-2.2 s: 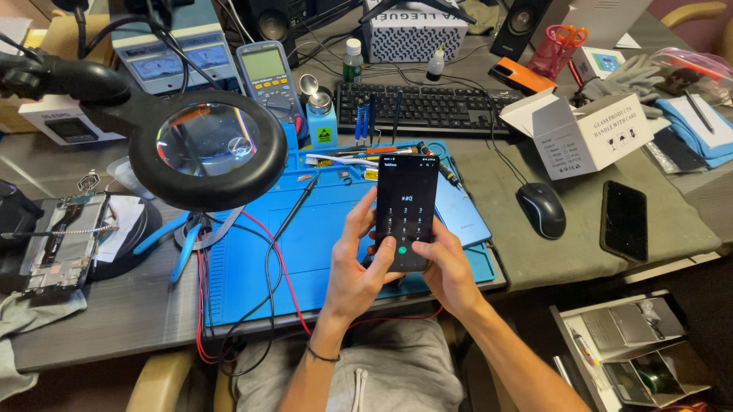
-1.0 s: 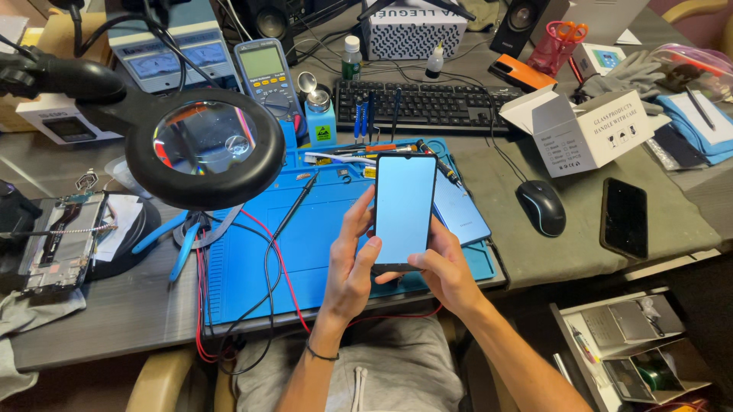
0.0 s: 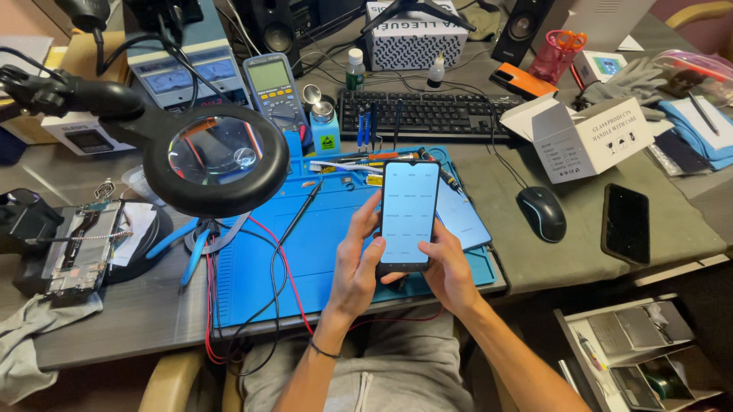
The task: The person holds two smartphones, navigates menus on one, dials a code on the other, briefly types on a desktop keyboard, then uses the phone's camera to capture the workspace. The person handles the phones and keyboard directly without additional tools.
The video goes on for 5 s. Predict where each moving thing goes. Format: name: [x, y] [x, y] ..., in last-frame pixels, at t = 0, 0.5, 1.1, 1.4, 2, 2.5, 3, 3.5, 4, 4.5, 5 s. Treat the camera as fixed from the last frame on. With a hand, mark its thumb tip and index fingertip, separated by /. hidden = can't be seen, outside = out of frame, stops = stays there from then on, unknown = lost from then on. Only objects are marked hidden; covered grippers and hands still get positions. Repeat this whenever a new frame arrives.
black smartphone with lit screen: [408, 216] [408, 219] [402, 221] [401, 223] [396, 227] [394, 227] [384, 231] stops
left hand: [380, 244]/[382, 198] [380, 244]/[381, 202] [393, 239]/[383, 192] [385, 238]/[385, 195] [350, 242]/[358, 183] [347, 250]/[355, 185] [368, 255]/[375, 202] [349, 268]/[347, 194] [343, 272]/[345, 192] [384, 266]/[386, 206] [361, 277]/[347, 195]
right hand: [422, 249]/[398, 219] [419, 251]/[399, 224] [417, 253]/[398, 225] [414, 254]/[395, 226] [426, 242]/[385, 218] [410, 247]/[382, 227] [405, 253]/[379, 233] [403, 258]/[381, 229] [404, 265]/[380, 232] [401, 261]/[382, 238] [398, 263]/[377, 228]

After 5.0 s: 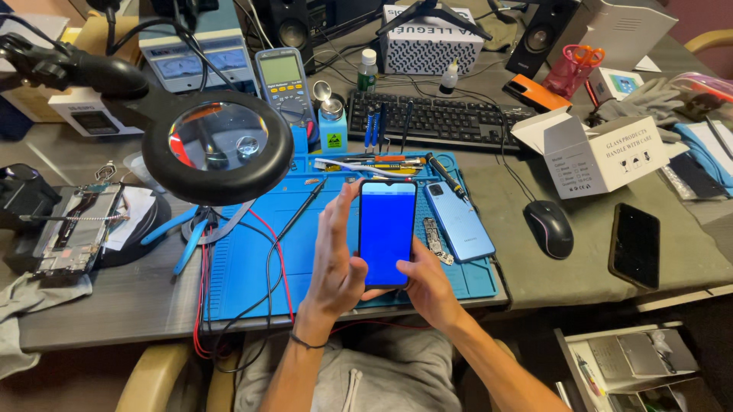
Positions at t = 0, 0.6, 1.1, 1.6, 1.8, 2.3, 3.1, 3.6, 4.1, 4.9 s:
left hand: [357, 278]/[348, 193] [333, 256]/[348, 189] [344, 247]/[354, 194] [356, 251]/[370, 201] [351, 256]/[364, 197] [346, 258]/[361, 197] [374, 287]/[374, 198] [356, 279]/[354, 194] stops

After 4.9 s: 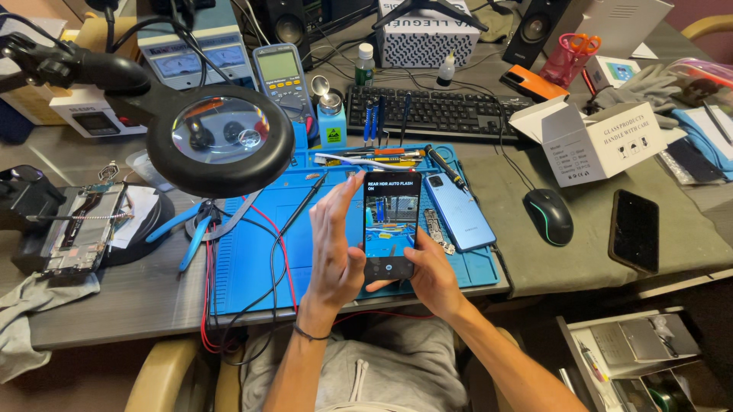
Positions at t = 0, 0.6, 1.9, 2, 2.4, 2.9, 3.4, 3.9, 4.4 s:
black smartphone with lit screen: [391, 225] [406, 220] [391, 225] stops
left hand: [356, 265]/[355, 184] [360, 286]/[359, 194] [335, 271]/[340, 186] [328, 268]/[337, 184] [331, 267]/[338, 185] [332, 264]/[340, 185] [335, 265]/[346, 185] stops
right hand: [403, 256]/[380, 229] [424, 254]/[399, 217] [409, 282]/[381, 229] [406, 289]/[379, 232] [402, 292]/[379, 234] [404, 287]/[379, 232] [410, 277]/[378, 232] [396, 284]/[378, 235] [382, 282]/[379, 239]

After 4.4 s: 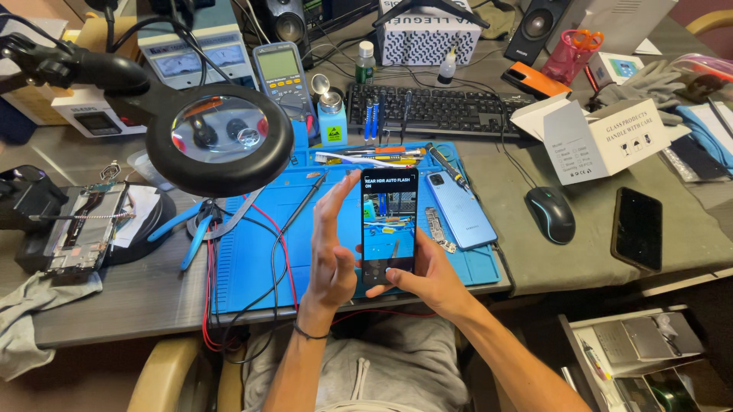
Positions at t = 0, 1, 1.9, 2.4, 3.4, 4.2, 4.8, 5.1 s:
right hand: [382, 281]/[379, 237] [384, 284]/[377, 234] [385, 282]/[379, 237] [403, 273]/[379, 234] [401, 261]/[378, 234] [403, 271]/[377, 231] stops

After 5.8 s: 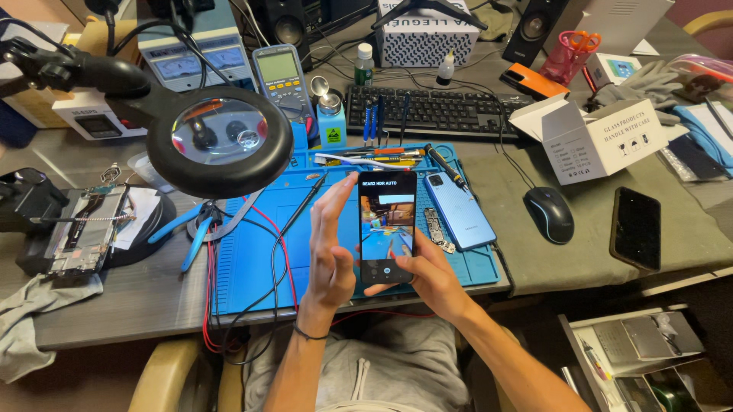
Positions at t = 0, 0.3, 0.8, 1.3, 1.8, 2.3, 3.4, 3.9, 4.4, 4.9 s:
right hand: [399, 264]/[377, 233] [403, 261]/[380, 235] [401, 266]/[379, 241] [390, 278]/[376, 237] [394, 271]/[378, 238] stops

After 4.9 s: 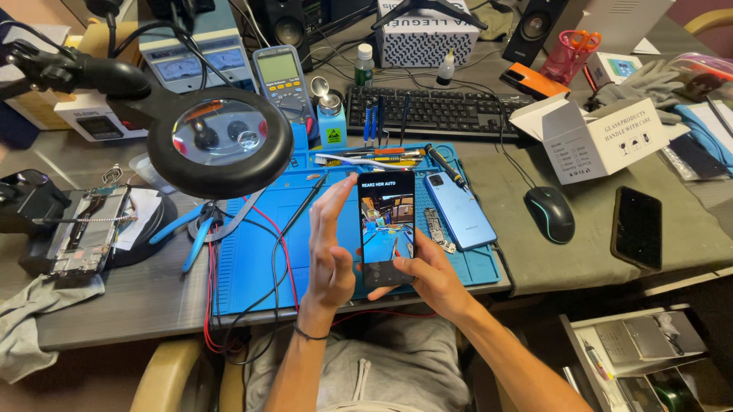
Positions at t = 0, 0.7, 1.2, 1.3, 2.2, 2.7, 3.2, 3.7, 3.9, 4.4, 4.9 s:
right hand: [396, 270]/[379, 240] [398, 271]/[379, 241] [398, 269]/[380, 242] [397, 271]/[378, 241] [396, 267]/[375, 236] [396, 268]/[376, 237] [396, 267]/[376, 240] [397, 269]/[377, 242] [393, 276]/[376, 242] [388, 285]/[377, 246] [385, 284]/[376, 246]

